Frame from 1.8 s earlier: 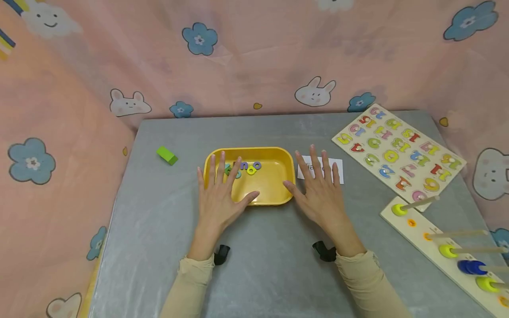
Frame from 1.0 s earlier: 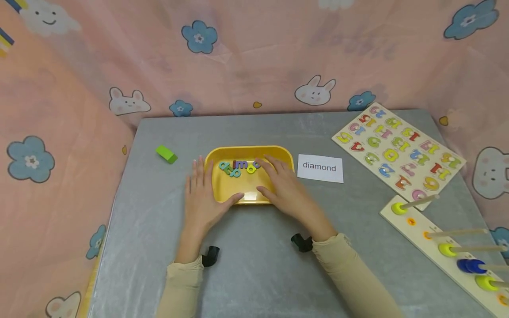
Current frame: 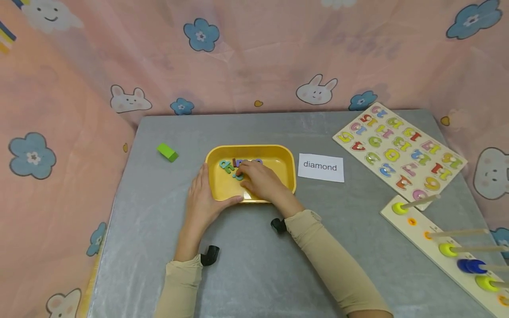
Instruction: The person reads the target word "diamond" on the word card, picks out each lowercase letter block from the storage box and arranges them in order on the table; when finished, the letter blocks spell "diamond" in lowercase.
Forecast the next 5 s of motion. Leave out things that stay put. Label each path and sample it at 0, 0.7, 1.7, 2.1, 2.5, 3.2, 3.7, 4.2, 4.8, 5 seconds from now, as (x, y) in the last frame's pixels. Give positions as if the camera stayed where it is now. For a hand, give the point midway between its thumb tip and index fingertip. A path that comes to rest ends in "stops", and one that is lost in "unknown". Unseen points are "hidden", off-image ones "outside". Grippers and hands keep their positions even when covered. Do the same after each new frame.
teal letter d: (238, 177) (248, 179) (303, 189) stops
dark red letter i: (235, 163) (235, 163) (235, 163) (235, 163) (235, 163) (235, 163) (239, 169) (244, 176) (259, 181) (276, 186)
right hand: (246, 180) (252, 180) (310, 187) (308, 189) (311, 186) (253, 178) (239, 172) (248, 178) (263, 183) (279, 187)

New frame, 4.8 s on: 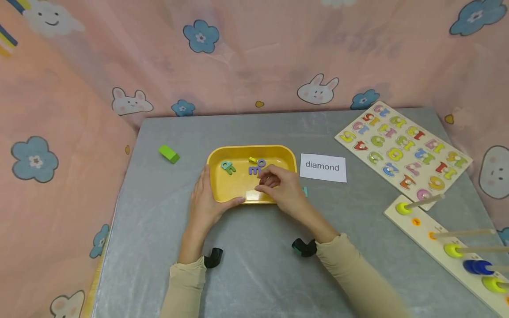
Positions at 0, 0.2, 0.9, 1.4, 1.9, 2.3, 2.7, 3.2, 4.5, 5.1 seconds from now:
dark red letter i: (260, 182) (277, 186) (315, 189) (316, 190) (312, 190) stops
yellow letter a: (253, 160) (253, 160) (253, 160) (253, 160) (253, 160) (253, 160) (253, 160) (253, 160) (262, 174) (302, 189)
right hand: (264, 184) (281, 188) (319, 190) (321, 189) (318, 190) (319, 187) (306, 176) (262, 177) (264, 173) (305, 189)

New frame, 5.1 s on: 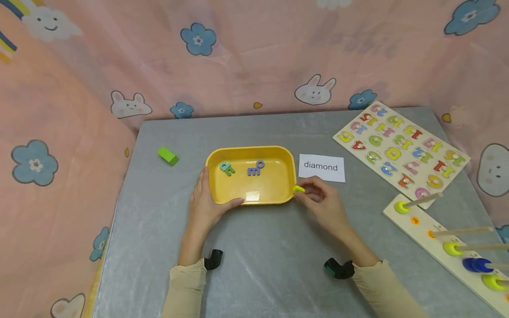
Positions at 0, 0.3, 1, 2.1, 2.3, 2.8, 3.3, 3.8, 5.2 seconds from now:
yellow letter a: (299, 189) (327, 188) (317, 191) stops
purple letter m: (254, 171) (254, 171) (254, 171) (254, 171) (254, 171) (254, 171) (254, 175) (259, 174) (331, 190)
right hand: (303, 189) (328, 187) (326, 188) (269, 177) (260, 173) (258, 174) (259, 176) (264, 175) (339, 187)

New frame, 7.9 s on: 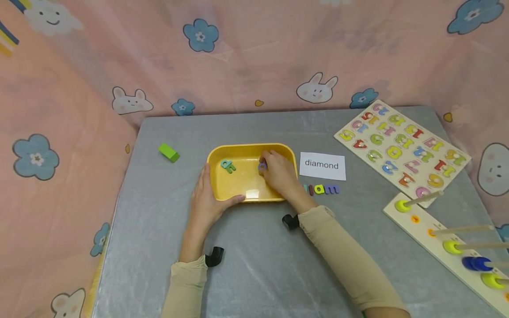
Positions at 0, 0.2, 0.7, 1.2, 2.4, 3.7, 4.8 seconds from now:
lavender letter o: (262, 165) (264, 164) (302, 156) (339, 168) (344, 188) stops
green letter n: (231, 168) (231, 168) (231, 168) (231, 168) (231, 168) (231, 168) (239, 178)
right hand: (268, 167) (270, 165) (305, 155) (342, 167) (352, 182) (240, 175) (245, 178)

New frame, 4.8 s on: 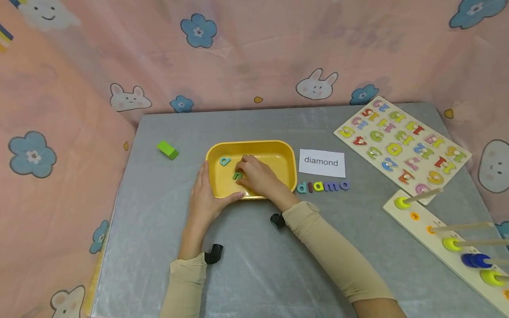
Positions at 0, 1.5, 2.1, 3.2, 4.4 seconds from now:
green letter n: (238, 176) (355, 183) stops
teal letter d: (225, 162) (225, 162) (225, 162) (225, 162) (244, 176)
right hand: (244, 176) (361, 182) (362, 177) (238, 173) (250, 176)

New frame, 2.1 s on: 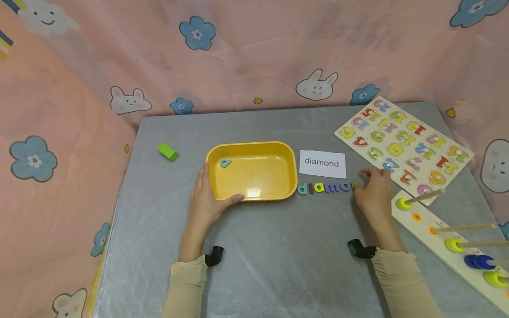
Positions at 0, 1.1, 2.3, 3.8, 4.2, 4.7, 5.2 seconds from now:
teal letter d: (225, 163) (225, 163) (244, 178) (292, 163) (353, 165) (367, 180) (367, 183)
right hand: (363, 177) (238, 175) (250, 178) (295, 164) (355, 164) (375, 178) (375, 179)

